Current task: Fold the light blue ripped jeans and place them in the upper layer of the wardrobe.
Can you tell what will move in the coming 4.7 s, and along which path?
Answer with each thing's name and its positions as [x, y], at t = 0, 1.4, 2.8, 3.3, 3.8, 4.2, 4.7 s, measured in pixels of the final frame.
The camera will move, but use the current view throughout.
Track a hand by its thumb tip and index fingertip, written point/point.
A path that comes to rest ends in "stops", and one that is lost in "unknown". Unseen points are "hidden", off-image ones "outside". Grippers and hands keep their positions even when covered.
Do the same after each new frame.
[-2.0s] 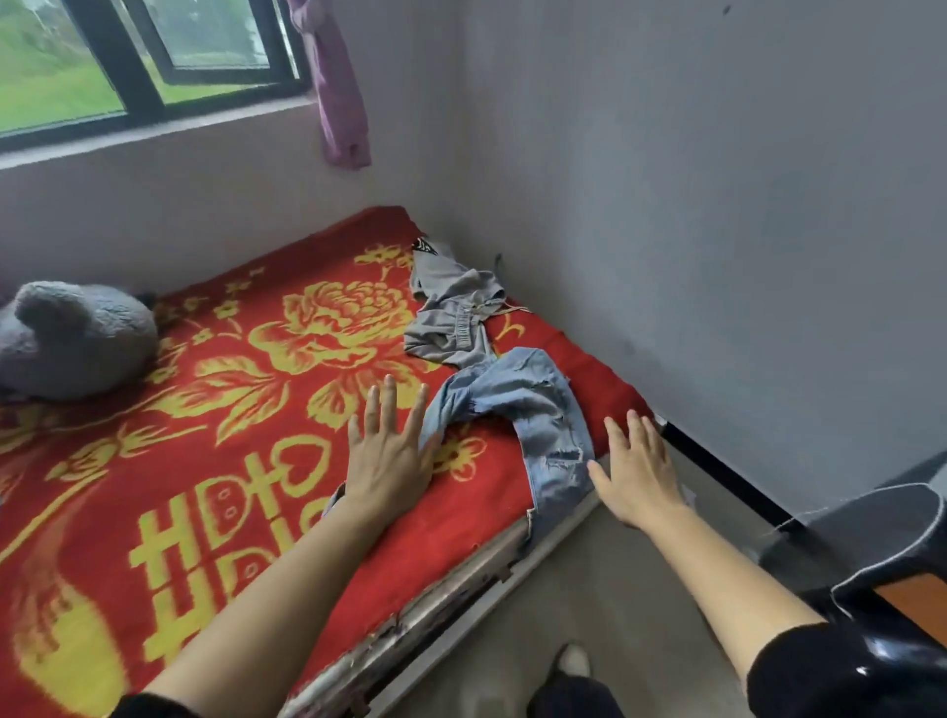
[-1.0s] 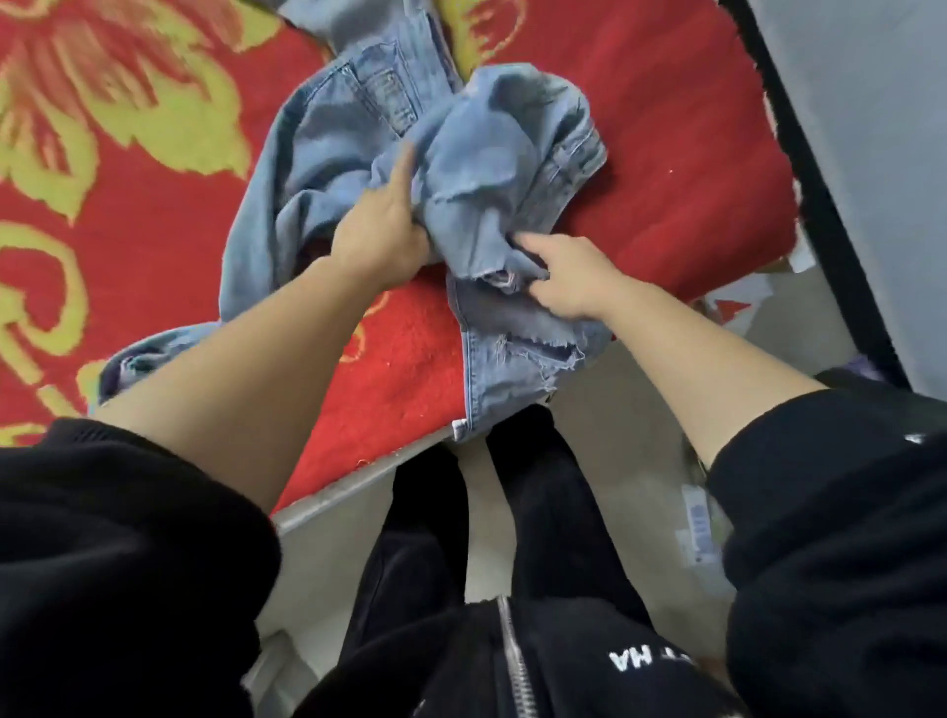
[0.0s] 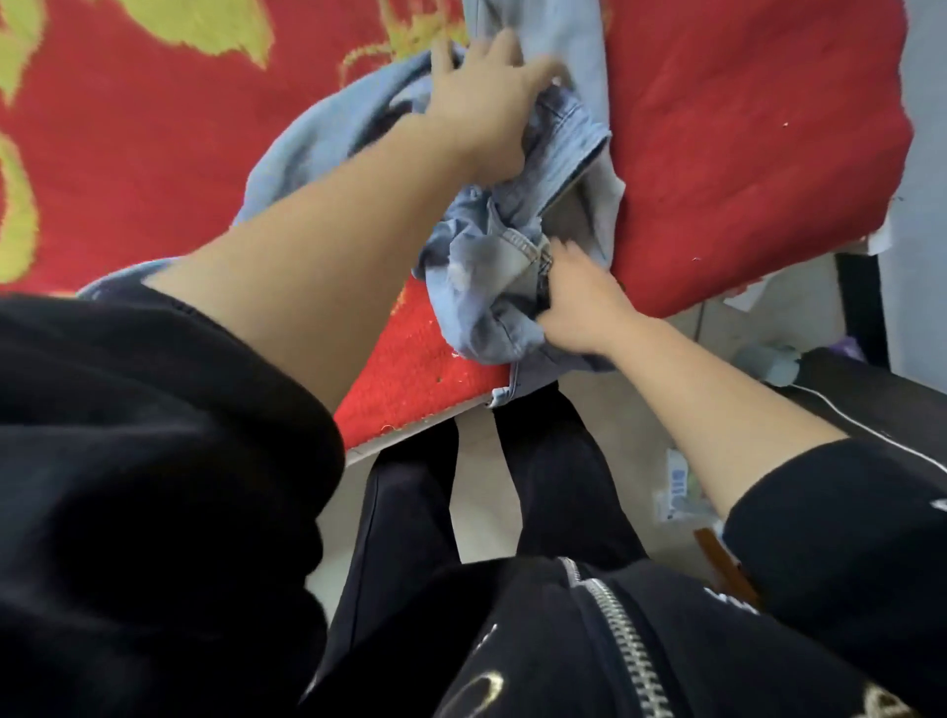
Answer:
light blue ripped jeans: [488, 244] outside hidden hidden [18, 285] [217, 303] [217, 308]
right hand: [532, 315]/[539, 260] outside unknown

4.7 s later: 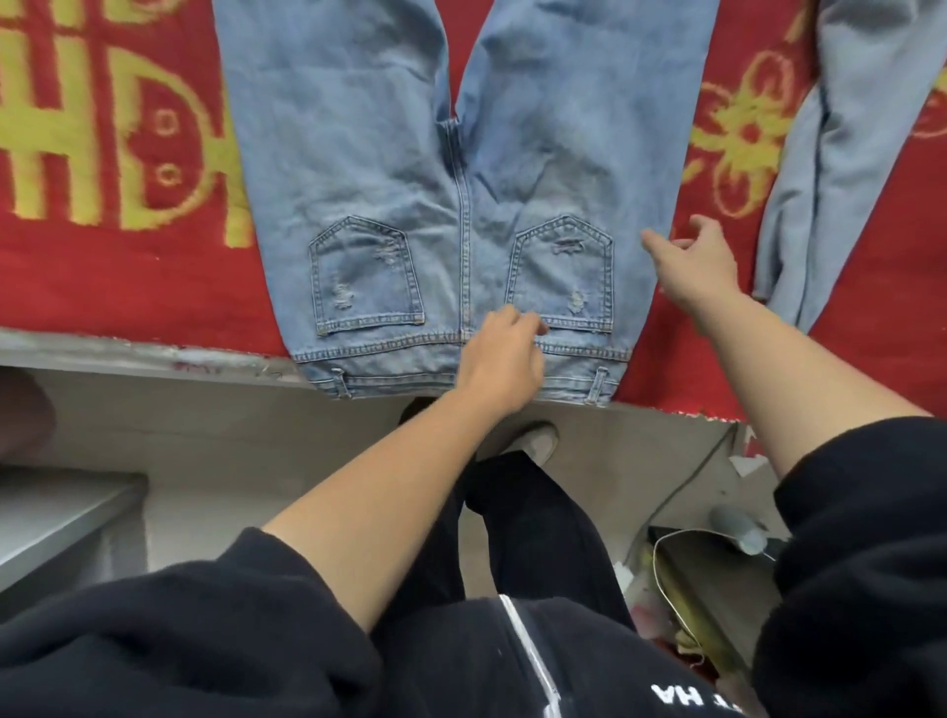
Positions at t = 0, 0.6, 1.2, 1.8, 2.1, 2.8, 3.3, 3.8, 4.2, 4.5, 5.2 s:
light blue ripped jeans: [462, 185] [457, 190] [359, 153] [330, 119] [334, 79] [339, 27] [338, 5] outside outside outside outside
left hand: [537, 345]/[540, 329] [556, 348]/[539, 357] [278, 376]/[296, 357] [286, 185]/[238, 136] [304, 49]/outside [311, 62]/[245, 2] [300, 50]/outside [226, 24]/[218, 37] outside outside outside
right hand: [638, 227]/[685, 222] [612, 190]/[609, 132] [255, 216]/[251, 185] [368, 119]/[372, 67] outside/[380, 6] outside outside outside outside outside outside

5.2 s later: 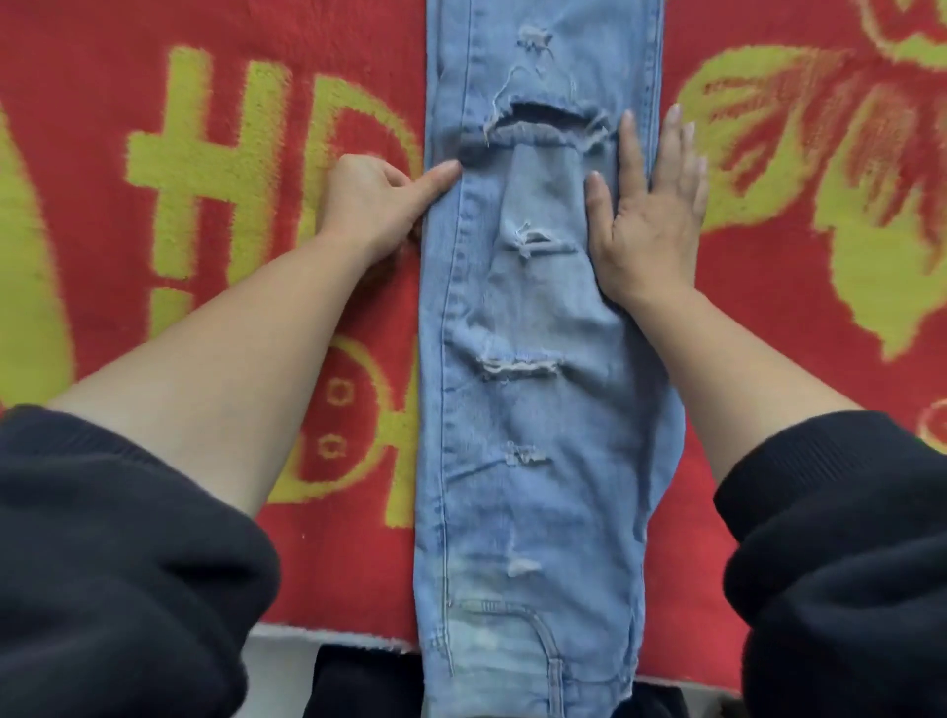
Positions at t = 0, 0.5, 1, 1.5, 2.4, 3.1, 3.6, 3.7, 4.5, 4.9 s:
light blue ripped jeans: [540, 274] [549, 395] [585, 466] [551, 715] outside [531, 561] outside outside [520, 685] [533, 652]
left hand: [459, 150]/[418, 224] [516, 568]/[451, 538] outside/[517, 691] outside outside/[448, 713] [429, 681]/[473, 612] outside outside [434, 712]/[356, 650] [484, 625]/[462, 580]
right hand: [599, 176]/[635, 116] [604, 540]/[645, 517] [633, 684]/[623, 657] outside outside [594, 682]/[567, 615] outside outside outside/[639, 603] [568, 673]/[573, 604]

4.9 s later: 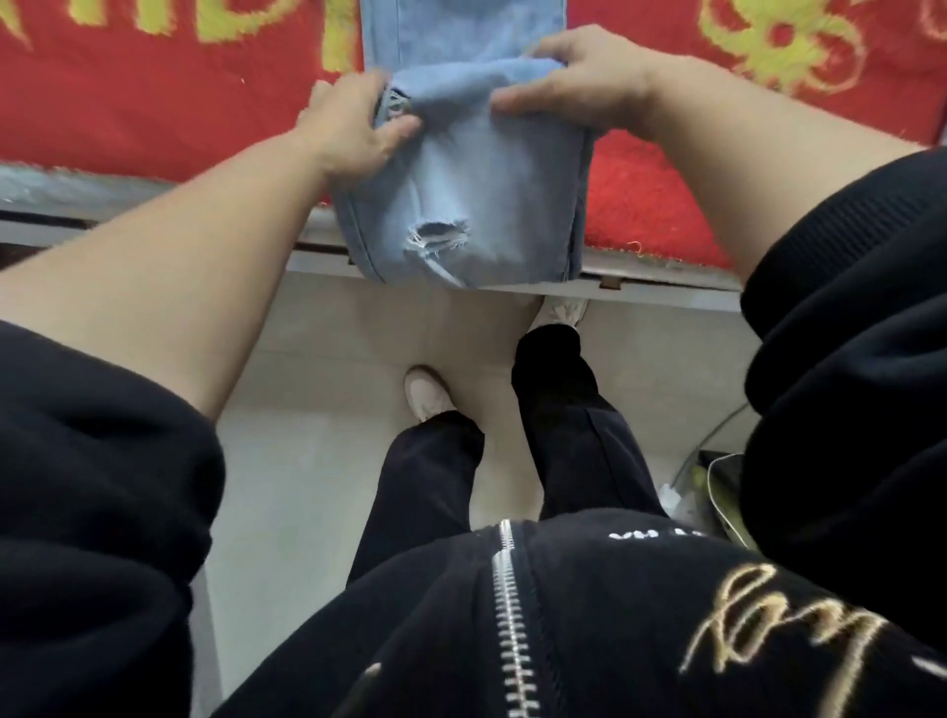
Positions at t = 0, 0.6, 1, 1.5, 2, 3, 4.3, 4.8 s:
light blue ripped jeans: [473, 163] [475, 142] [475, 133] outside outside outside hidden hidden
left hand: [419, 117]/[401, 103] [464, 209]/[443, 165] [416, 241]/[437, 154] outside outside outside unknown
right hand: [495, 117]/[510, 100] [507, 239]/[529, 157] [531, 263]/[523, 169] outside outside outside unknown

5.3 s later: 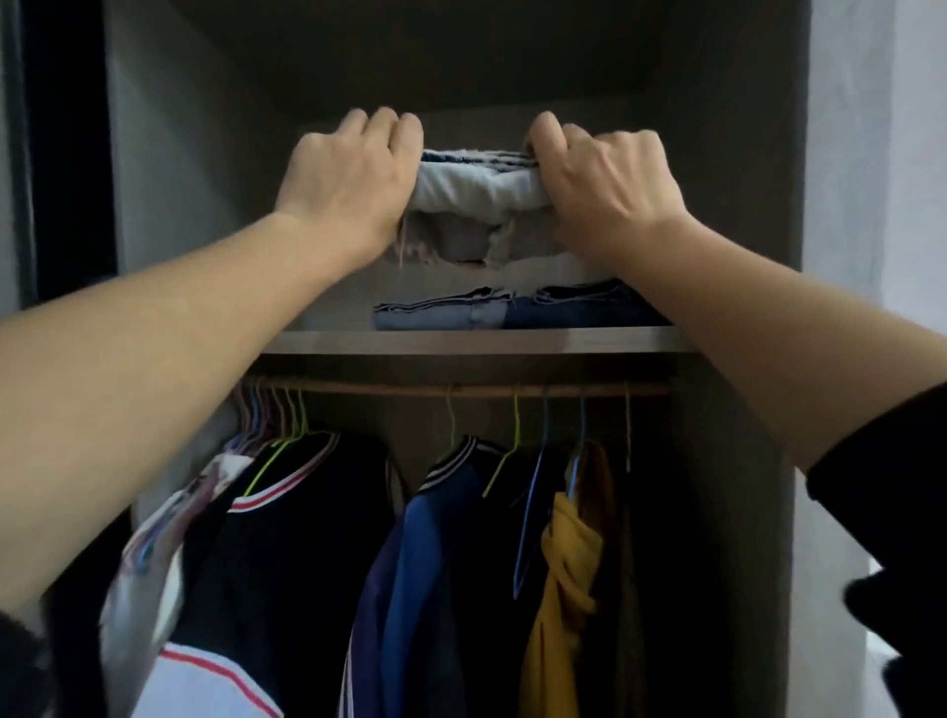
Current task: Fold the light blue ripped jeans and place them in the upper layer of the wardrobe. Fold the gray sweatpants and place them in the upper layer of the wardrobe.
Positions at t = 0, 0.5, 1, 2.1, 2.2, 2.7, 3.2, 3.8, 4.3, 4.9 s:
light blue ripped jeans: [476, 204] [534, 215] [577, 282] [537, 299] [537, 299] hidden hidden hidden hidden hidden
left hand: [373, 200]/[385, 129] [465, 216]/[470, 180] [527, 289]/[540, 268] [556, 426]/[544, 372] [580, 466]/[567, 400] unknown
right hand: [559, 188]/[556, 135] [585, 194]/[570, 165] [611, 293]/[601, 259] [632, 477]/[656, 417] [686, 547]/[711, 478] unknown

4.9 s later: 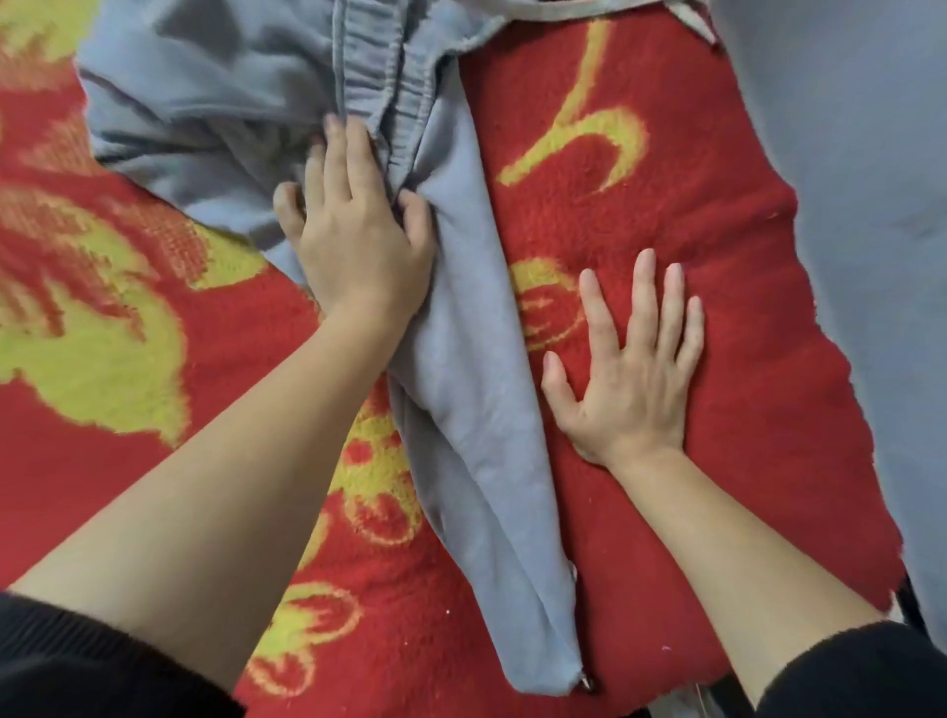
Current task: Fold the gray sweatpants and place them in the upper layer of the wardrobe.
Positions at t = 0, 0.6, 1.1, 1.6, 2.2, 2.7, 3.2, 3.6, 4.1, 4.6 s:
gray sweatpants: [414, 178] [382, 295] [336, 405] [227, 604] hidden hidden hidden hidden hidden hidden
left hand: [399, 195]/[347, 127] [336, 396]/[347, 356] [306, 622]/[322, 578] outside unknown
right hand: [557, 351]/[597, 270] [562, 344]/[603, 271] [506, 401]/[505, 351] [390, 616]/[345, 525] unknown

